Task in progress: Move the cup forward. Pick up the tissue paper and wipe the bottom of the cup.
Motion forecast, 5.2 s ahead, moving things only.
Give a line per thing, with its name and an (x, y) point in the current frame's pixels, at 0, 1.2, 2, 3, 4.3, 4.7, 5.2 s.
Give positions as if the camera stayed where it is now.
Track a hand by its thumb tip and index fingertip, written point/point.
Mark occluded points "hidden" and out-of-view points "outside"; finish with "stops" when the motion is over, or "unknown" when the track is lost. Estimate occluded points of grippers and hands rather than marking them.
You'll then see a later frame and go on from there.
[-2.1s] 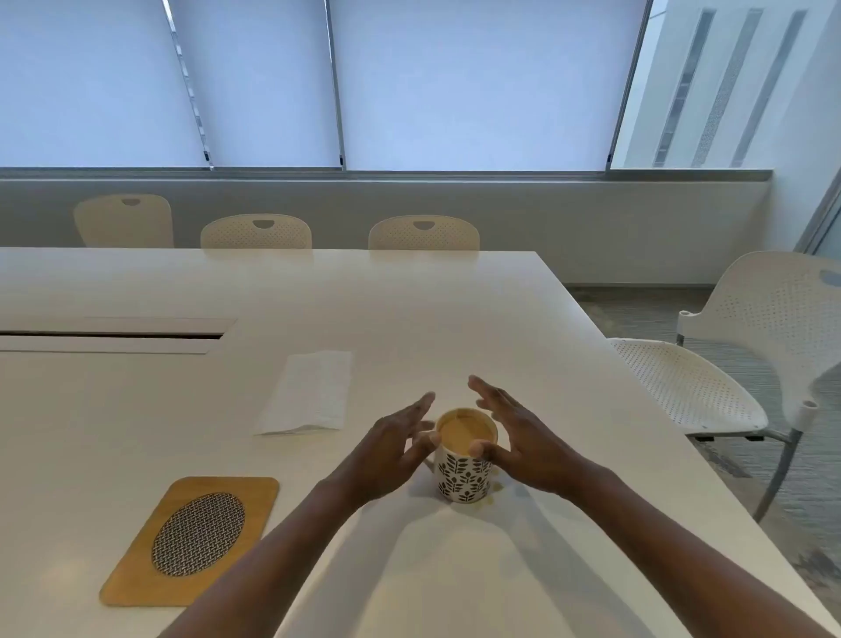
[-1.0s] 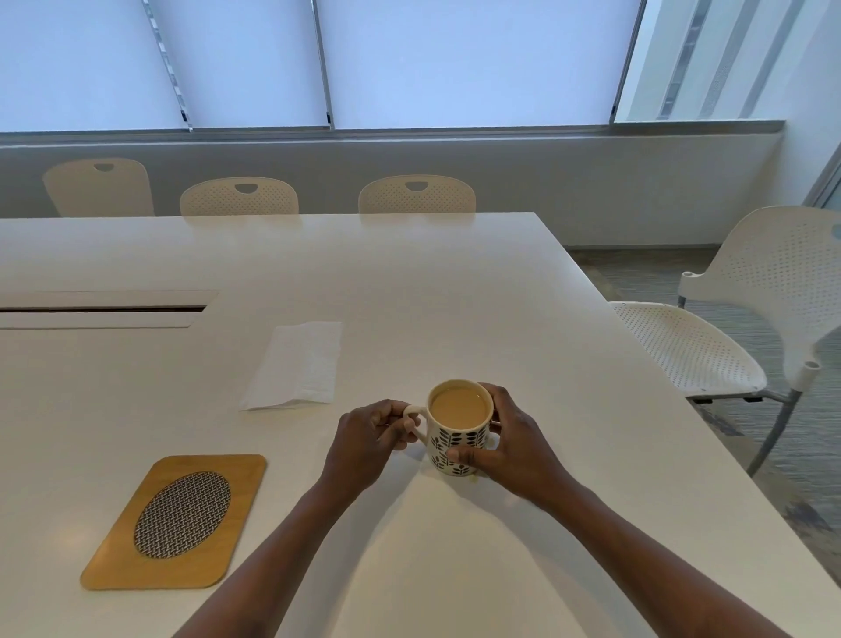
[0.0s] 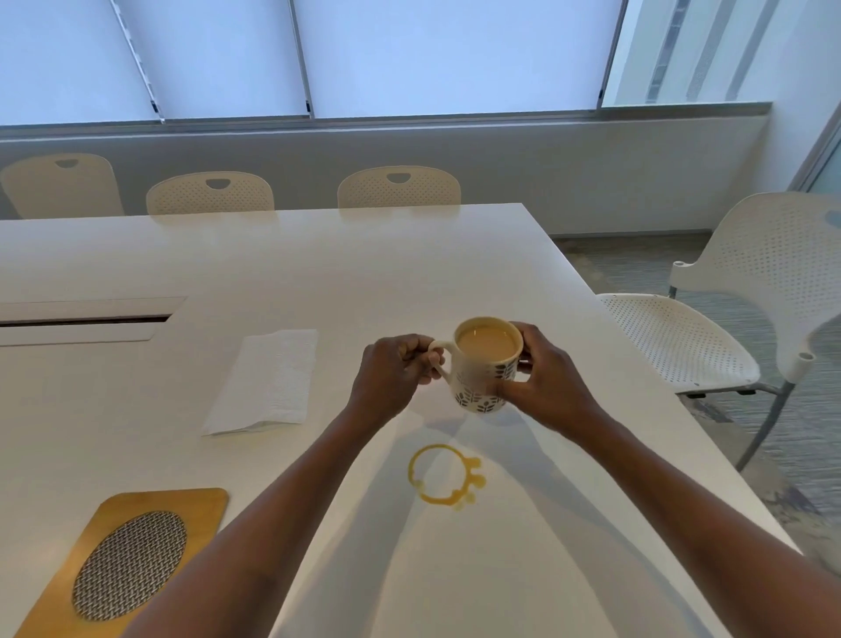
leaf-patterned mug: (484, 367) (505, 327) stops
left hand: (436, 353)/(441, 354) (465, 322)/(469, 322) (464, 323)/(468, 323) (439, 347)/(434, 335) (274, 394)/(288, 377) (266, 414)/(271, 385) (264, 416)/(267, 388)
right hand: (476, 387)/(498, 330) (498, 341)/(515, 302) (498, 342)/(514, 304) (525, 368)/(545, 329) (350, 395)/(361, 355) (295, 422)/(304, 375) (285, 425)/(286, 385)

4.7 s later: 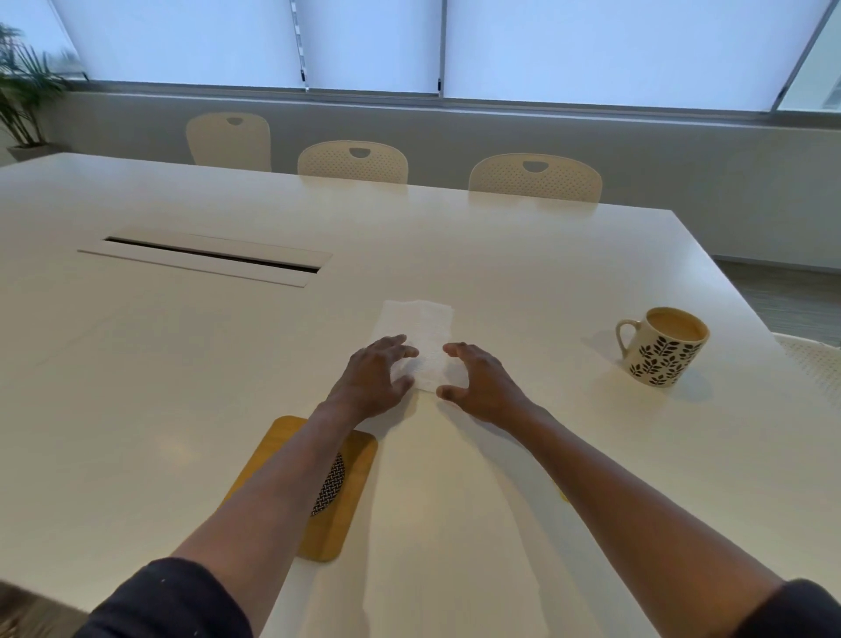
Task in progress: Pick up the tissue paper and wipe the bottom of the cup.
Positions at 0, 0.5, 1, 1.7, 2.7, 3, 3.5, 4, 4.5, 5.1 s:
white tissue paper: (418, 342) (411, 339) (415, 343) (492, 335) (654, 383) (710, 403) (731, 397) (735, 393) (741, 393) (784, 395)
left hand: (410, 378)/(415, 351) (408, 379)/(411, 354) (395, 342)/(406, 326) (478, 306)/(496, 296) (645, 315)/(638, 285) (619, 315)/(616, 308) (630, 313)/(632, 338) (641, 302)/(630, 335) (630, 314)/(628, 333) (637, 310)/(636, 324)
right hand: (438, 392)/(448, 349) (427, 393)/(429, 355) (436, 373)/(442, 336) (496, 343)/(506, 309) (674, 369)/(675, 353) (747, 383)/(742, 384) (769, 389)/(770, 375) (770, 388)/(767, 377) (778, 394)/(770, 377) (787, 407)/(784, 381)

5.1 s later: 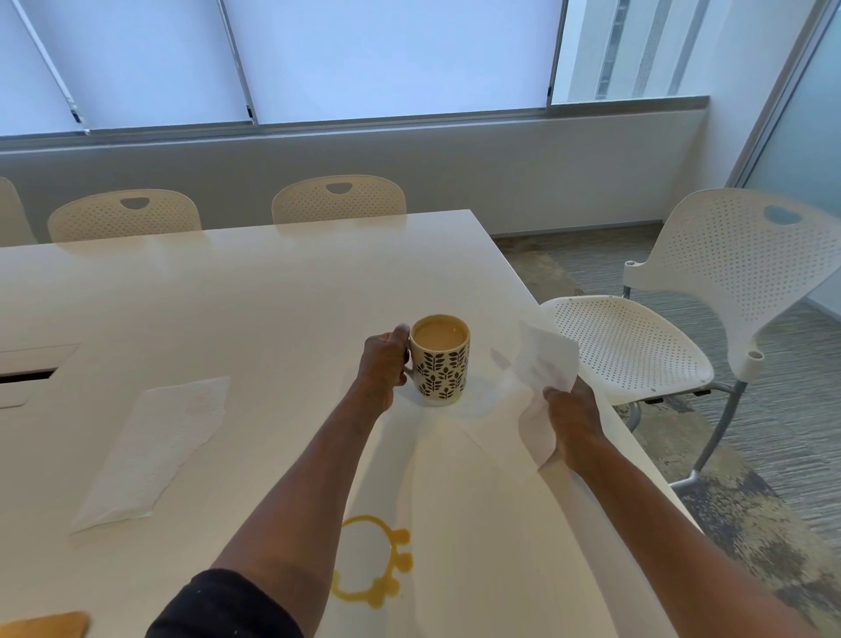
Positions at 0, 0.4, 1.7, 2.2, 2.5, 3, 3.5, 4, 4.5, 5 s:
leaf-patterned mug: (440, 360) (443, 344) (407, 347) (397, 342) (392, 337) (380, 346) (379, 340) (375, 338) (371, 336) (380, 341)
white tissue paper: (541, 381) (479, 375) (388, 405) (396, 420) (421, 420) (460, 339) (430, 366) (401, 376) (360, 373) (413, 363)
left hand: (405, 334)/(400, 352) (405, 323)/(403, 337) (367, 322)/(375, 328) (359, 314)/(359, 331) (354, 312)/(354, 327) (343, 321)/(344, 334) (339, 315)/(339, 332) (333, 311)/(328, 331) (329, 311)/(329, 333) (339, 315)/(334, 337)
right hand: (546, 393)/(541, 366) (504, 358)/(490, 348) (407, 369)/(384, 350) (393, 397)/(369, 388) (410, 403)/(393, 395) (459, 354)/(455, 330) (437, 337)/(419, 351) (408, 367)/(417, 372) (380, 381)/(381, 374) (431, 347)/(435, 348)

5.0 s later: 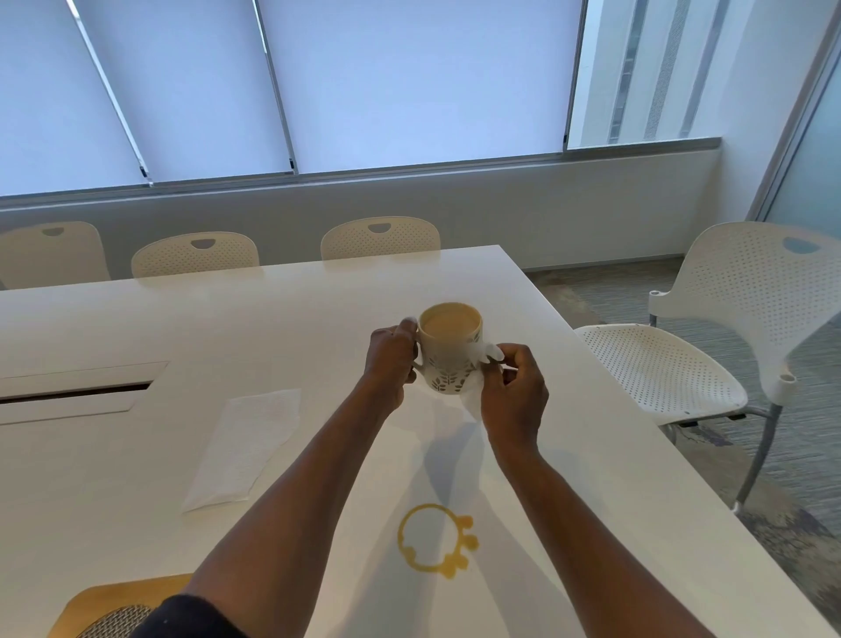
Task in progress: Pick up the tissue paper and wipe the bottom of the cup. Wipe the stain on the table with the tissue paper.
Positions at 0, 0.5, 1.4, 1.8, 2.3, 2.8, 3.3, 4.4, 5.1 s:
leaf-patterned mug: (451, 347) (455, 358) (430, 371) (425, 372) (421, 376) (419, 383) (421, 380) (420, 384) (451, 389)
white tissue paper: (476, 367) (504, 351) (501, 386) (489, 399) (469, 420) (448, 442) (493, 471) (472, 410) (503, 491)
left hand: (411, 328)/(409, 346) (415, 336)/(414, 354) (391, 353)/(391, 369) (387, 355)/(385, 373) (383, 358)/(382, 376) (380, 366)/(378, 383) (383, 361)/(381, 378) (382, 366)/(379, 383) (414, 369)/(412, 386)
right hand: (491, 354)/(494, 355) (510, 339)/(511, 336) (511, 382)/(507, 382) (454, 392)/(467, 370) (449, 450)/(441, 414) (451, 444)/(455, 433) (492, 457)/(485, 453) (489, 408)/(474, 407) (506, 474)/(489, 465)

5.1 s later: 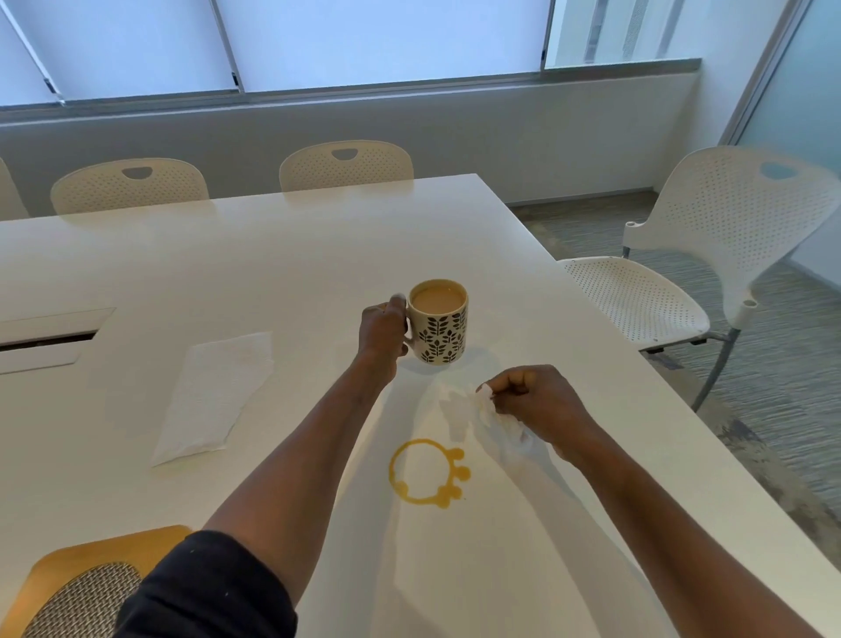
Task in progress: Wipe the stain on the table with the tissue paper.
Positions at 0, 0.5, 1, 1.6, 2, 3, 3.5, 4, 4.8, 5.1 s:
leaf-patterned mug: (438, 324) (461, 324) (471, 319) stops
white tissue paper: (495, 422) (519, 413) (521, 405) (516, 397) (515, 396) (448, 394) (430, 410) (441, 435) (419, 562) (463, 439)
left hand: (397, 304)/(397, 321) (426, 304)/(427, 321) (435, 301)/(437, 318) (438, 303)/(440, 320) (440, 306)/(444, 320) (352, 411)/(358, 395) (358, 456)/(349, 415) (354, 475)/(345, 429) stops
right hand: (498, 406)/(481, 397) (520, 409)/(510, 398) (525, 401)/(515, 393) (519, 395)/(513, 392) (523, 397)/(513, 391) (462, 381)/(448, 383) (450, 405)/(432, 399) (468, 439)/(446, 427) (442, 549)/(421, 552) (473, 430)/(459, 418)

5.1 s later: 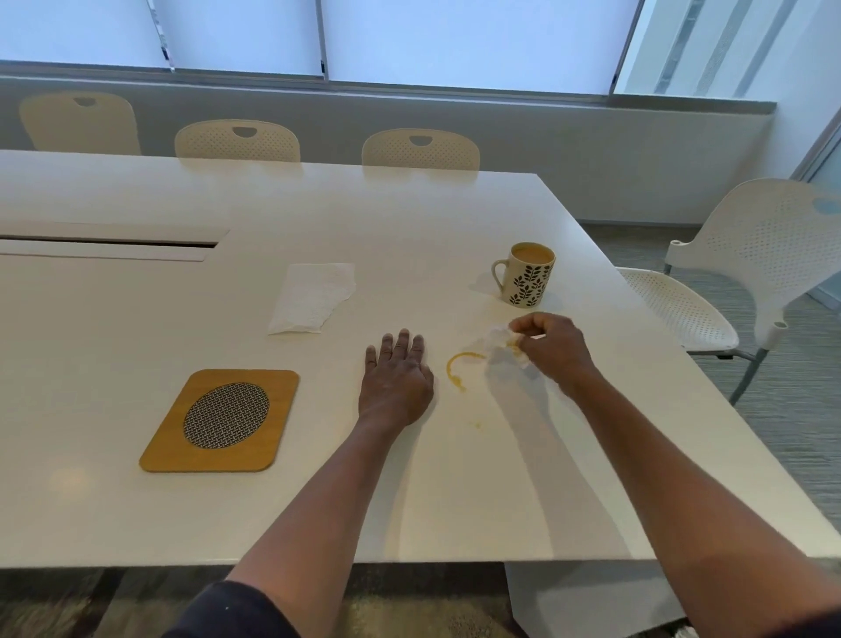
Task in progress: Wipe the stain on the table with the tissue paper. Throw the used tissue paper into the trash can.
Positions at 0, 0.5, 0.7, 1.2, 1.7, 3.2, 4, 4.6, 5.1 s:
white tissue paper: (510, 350) (456, 364) (465, 371) (496, 400) (496, 364) outside outside stops
left hand: (419, 362)/(415, 333) (418, 360)/(414, 332) (420, 361)/(415, 332) (418, 362)/(415, 335) (477, 357)/(480, 339) outside (821, 603)/(828, 605) (838, 597)/(830, 580) outside
right hand: (519, 344)/(509, 333) (451, 363)/(444, 362) (475, 382)/(464, 383) (503, 412)/(498, 413) (502, 373)/(496, 367) outside outside outside outside

